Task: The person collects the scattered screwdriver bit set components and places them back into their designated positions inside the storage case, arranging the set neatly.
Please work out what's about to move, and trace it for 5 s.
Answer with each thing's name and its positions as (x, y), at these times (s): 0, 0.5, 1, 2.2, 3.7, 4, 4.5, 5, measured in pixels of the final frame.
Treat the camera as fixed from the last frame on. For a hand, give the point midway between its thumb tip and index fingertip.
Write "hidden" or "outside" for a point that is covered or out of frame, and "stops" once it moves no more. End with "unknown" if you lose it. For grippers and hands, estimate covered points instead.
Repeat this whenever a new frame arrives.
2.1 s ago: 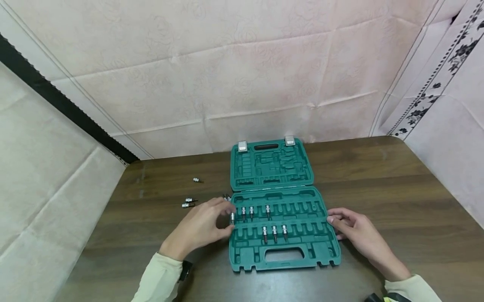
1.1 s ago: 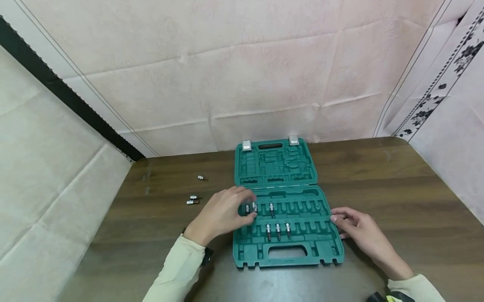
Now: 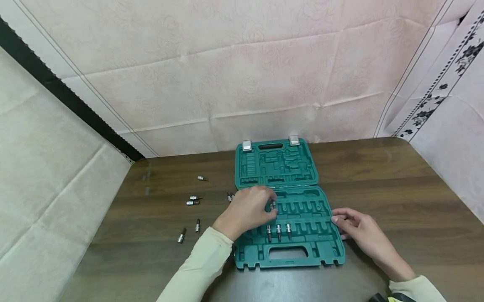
left hand: (274, 205) (281, 209) (281, 210) (274, 210) (199, 225) (199, 227) (201, 228) (205, 226)

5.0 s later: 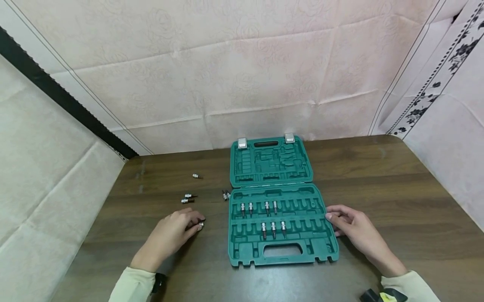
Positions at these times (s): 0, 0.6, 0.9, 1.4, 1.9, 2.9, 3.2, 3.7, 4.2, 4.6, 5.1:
chrome socket with black bit: (201, 223) (203, 228) (203, 228) (206, 221) (216, 213) (233, 209) (241, 208) (247, 207) (253, 207) (263, 205) (272, 204)
left hand: (200, 225) (201, 230) (204, 230) (206, 224) (217, 213) (234, 210) (241, 209) (248, 205) (255, 207) (264, 205) (273, 203)

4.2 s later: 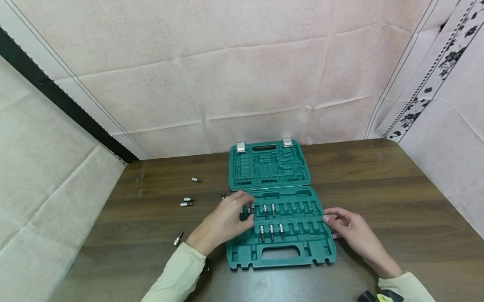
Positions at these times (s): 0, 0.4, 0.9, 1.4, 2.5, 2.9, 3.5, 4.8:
chrome socket with black bit: (252, 209) (261, 208) (270, 206) (278, 205) (282, 208) stops
left hand: (253, 209) (262, 207) (271, 205) (280, 205) (282, 210) (263, 196) (220, 192) (187, 208)

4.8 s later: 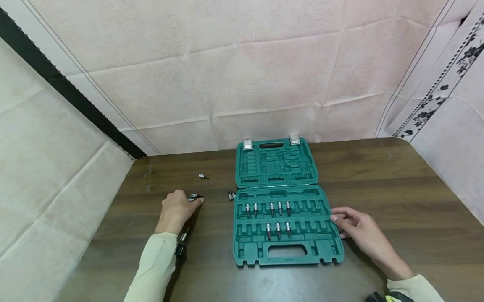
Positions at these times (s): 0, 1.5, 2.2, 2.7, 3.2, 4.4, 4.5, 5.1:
chrome socket with black bit: (192, 200) (206, 202) (226, 208) (240, 218) (249, 223) (259, 229) stops
left hand: (194, 204) (206, 203) (227, 211) (240, 221) (249, 226) (258, 235) (257, 233) (249, 219)

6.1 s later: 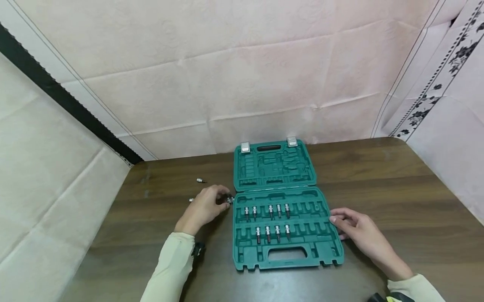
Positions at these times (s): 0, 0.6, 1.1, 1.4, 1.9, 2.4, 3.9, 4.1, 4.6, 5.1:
chrome socket with black bit: (229, 200) (228, 201) (229, 204) (230, 206) (231, 208) (229, 213) (243, 230) (247, 232) stops
left hand: (228, 199) (226, 202) (227, 207) (228, 207) (230, 211) (228, 216) (244, 230) (247, 233) (249, 236) (249, 237)

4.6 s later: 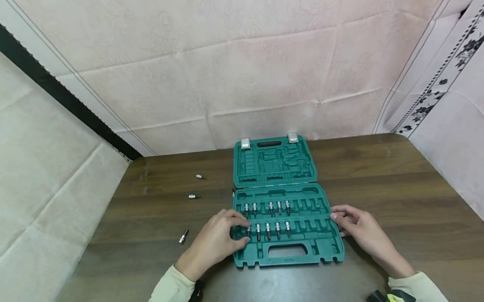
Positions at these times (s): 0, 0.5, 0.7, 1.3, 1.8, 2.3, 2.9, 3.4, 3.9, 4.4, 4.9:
chrome socket with black bit: (234, 194) (234, 194) (234, 194) (234, 194) (234, 194) (234, 194) (234, 195) (230, 198) (229, 199) (226, 202) (226, 201)
left hand: (248, 233) (249, 234) (249, 235) (248, 230) (245, 228) (227, 202) (232, 197) (229, 201) (224, 198) (225, 201) (227, 205)

